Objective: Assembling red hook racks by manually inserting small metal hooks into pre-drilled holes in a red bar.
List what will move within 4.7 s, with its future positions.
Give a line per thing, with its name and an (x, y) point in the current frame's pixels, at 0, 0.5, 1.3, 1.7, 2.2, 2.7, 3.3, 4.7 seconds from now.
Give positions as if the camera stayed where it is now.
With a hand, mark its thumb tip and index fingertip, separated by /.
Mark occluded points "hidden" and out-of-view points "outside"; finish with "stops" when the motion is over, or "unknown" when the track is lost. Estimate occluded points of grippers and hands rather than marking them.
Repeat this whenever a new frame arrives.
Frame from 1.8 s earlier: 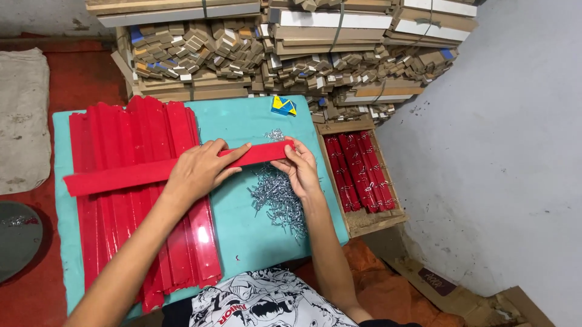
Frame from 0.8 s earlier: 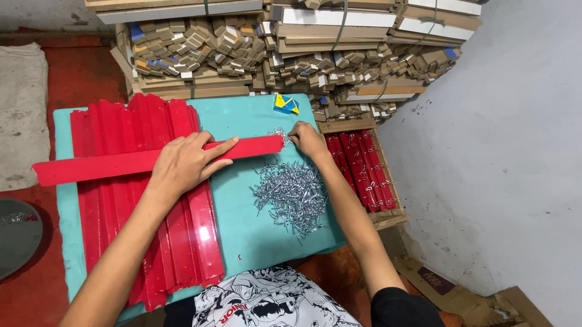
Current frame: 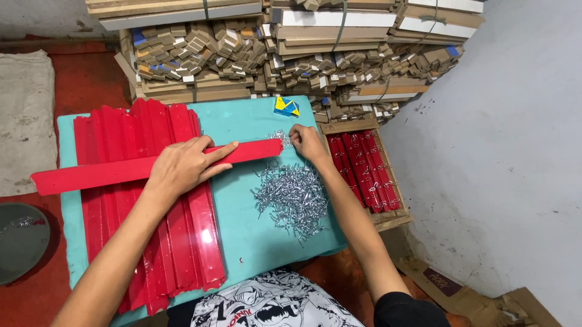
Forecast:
small metal screw eye: hidden hidden (287, 132) (261, 149) (254, 150) (251, 150) hidden (251, 151)
left hand: (229, 167)/(233, 148) (226, 165)/(230, 147) (228, 169)/(233, 151) (227, 173)/(238, 161) (222, 169)/(240, 161) (218, 166)/(240, 160) (229, 167)/(237, 155) (229, 174)/(241, 160)
right hand: (293, 142)/(290, 137) (291, 144)/(287, 137) (292, 136)/(287, 131) (262, 146)/(257, 145) (253, 147)/(252, 150) (250, 146)/(251, 149) (250, 147)/(252, 155) (266, 133)/(238, 126)

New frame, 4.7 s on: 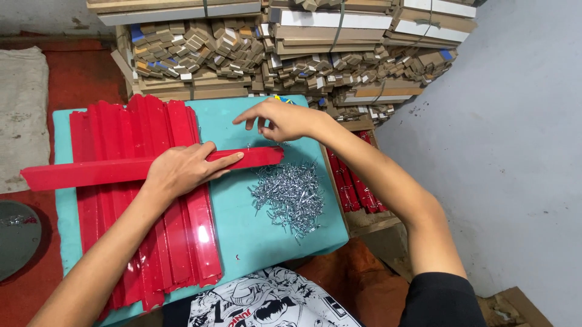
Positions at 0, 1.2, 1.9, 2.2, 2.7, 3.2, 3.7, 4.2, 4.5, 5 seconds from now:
red bar: (152, 168) (163, 172) (164, 170) (166, 172) (168, 172) (165, 169) (166, 175) stops
left hand: (226, 170)/(238, 156) (233, 172)/(245, 157) (234, 173)/(245, 159) (234, 174)/(245, 159) (234, 176)/(245, 162) (239, 175)/(249, 162) (237, 177)/(248, 163) (233, 173)/(241, 159) stops
right hand: (264, 129)/(236, 122) (254, 149)/(245, 145) (254, 148)/(255, 152) (253, 151)/(252, 154) (256, 153)/(254, 155) (263, 154)/(262, 156) (251, 157)/(250, 156) (249, 148)/(260, 152) (248, 146)/(254, 151) (252, 149)/(249, 150)

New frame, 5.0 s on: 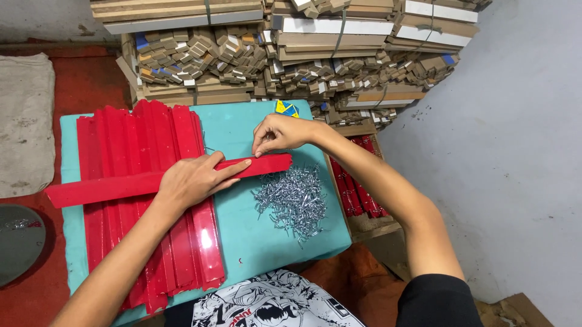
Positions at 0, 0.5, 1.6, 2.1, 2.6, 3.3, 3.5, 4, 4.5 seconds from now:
small metal screw eye: (256, 155) hidden hidden (254, 158) (259, 167) (251, 156) stops
left hand: (236, 180)/(245, 165) (237, 181)/(246, 167) (238, 193)/(247, 181) (233, 184)/(243, 167) (236, 189)/(247, 173) (231, 181)/(241, 165) stops
right hand: (255, 156)/(252, 156) (253, 158)/(260, 162) (261, 173)/(269, 172) (257, 156)/(248, 155) (260, 167)/(254, 166) (246, 155)/(254, 158) (253, 142)/(245, 149) (255, 154)/(251, 158) (251, 154)/(258, 155)

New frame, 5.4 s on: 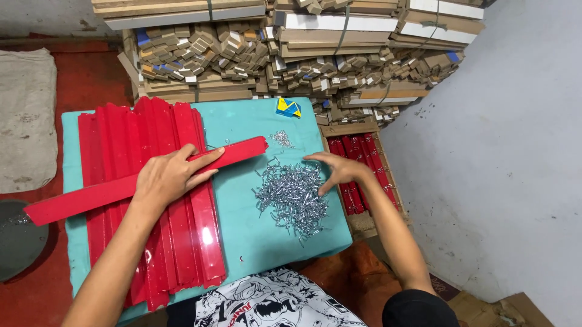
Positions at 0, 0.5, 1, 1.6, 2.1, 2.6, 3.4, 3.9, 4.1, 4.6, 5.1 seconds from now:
red bar: (148, 183) (158, 184) (162, 184) (164, 182) (161, 181) (166, 180) (163, 179) (162, 181) (164, 181) (163, 179) (173, 182)
small metal screw eye: (226, 142) (231, 142) (234, 142) (237, 144) (238, 145) (246, 150) (245, 153) (244, 153) (245, 154) (245, 151) hidden
metal hook: hidden hidden hidden hidden (311, 170) (278, 134) (257, 150) (253, 148) (253, 151) (253, 150) (238, 160)
pile of metal hooks: (292, 196) (291, 196) (283, 195) (278, 198) stops
left hand: (214, 172)/(222, 154) (217, 175)/(225, 156) (220, 176)/(227, 157) (222, 175)/(230, 156) (223, 175)/(231, 158) (229, 177)/(237, 162) (227, 180)/(235, 164) (224, 182)/(233, 166) (226, 183)/(235, 166) (227, 180)/(236, 164) (233, 189)/(238, 178)
right hand: (319, 196)/(304, 159) (302, 198)/(293, 169) (286, 192)/(282, 169) (287, 162)/(283, 149) (310, 181)/(310, 170) (288, 141)/(282, 134) (264, 146)/(259, 145) (262, 144)/(257, 144) (261, 147)/(255, 147) (263, 154)/(259, 155) (231, 172)/(233, 162)

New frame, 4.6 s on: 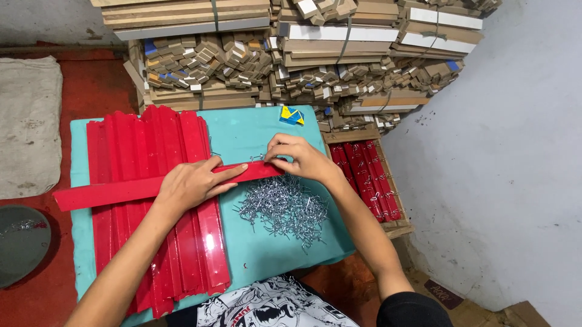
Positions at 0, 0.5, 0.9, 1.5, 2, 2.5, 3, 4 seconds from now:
red bar: (171, 185) (180, 188) (179, 187) (185, 183) (185, 188) (180, 186) (191, 188) (187, 187)
metal hook: (259, 157) (244, 166) (254, 161) (263, 167) (256, 165) (263, 153) (259, 156) (251, 164)
left hand: (233, 187)/(242, 170) (239, 195)/(244, 184) (236, 193)/(244, 179) (240, 186)/(245, 173) (241, 192)/(247, 180) (232, 185)/(240, 170) (246, 192)/(247, 181) (241, 187)/(245, 175)
right hand: (269, 161)/(265, 162) (238, 178)/(239, 168) (241, 154)/(239, 153) (263, 181)/(263, 172) (229, 174)/(237, 154) (271, 154)/(271, 148) (237, 175)/(242, 161) (250, 185)/(252, 170)

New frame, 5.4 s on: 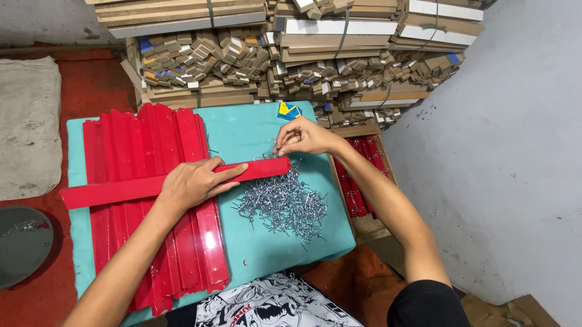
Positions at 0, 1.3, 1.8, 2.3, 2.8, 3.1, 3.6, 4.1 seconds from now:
red bar: (176, 184) (179, 188) (175, 189) (183, 190) (181, 189) (184, 191) (186, 191) (189, 192)
metal hook: (271, 153) hidden (250, 166) (248, 165) (259, 155) (255, 163) (252, 175) (245, 175)
left hand: (234, 185)/(242, 171) (234, 183)/(238, 170) (232, 184)/(237, 170) (239, 190)/(243, 178) (238, 189)/(244, 174) (240, 190)/(246, 176) (242, 197)/(247, 185) (241, 200)/(248, 188)
right hand: (279, 156)/(272, 148) (262, 180)/(254, 185) (260, 180)/(252, 180) (250, 165)/(245, 169) (262, 148)/(263, 150) (256, 158)/(256, 160) (249, 174)/(240, 173) (248, 173)/(237, 170)

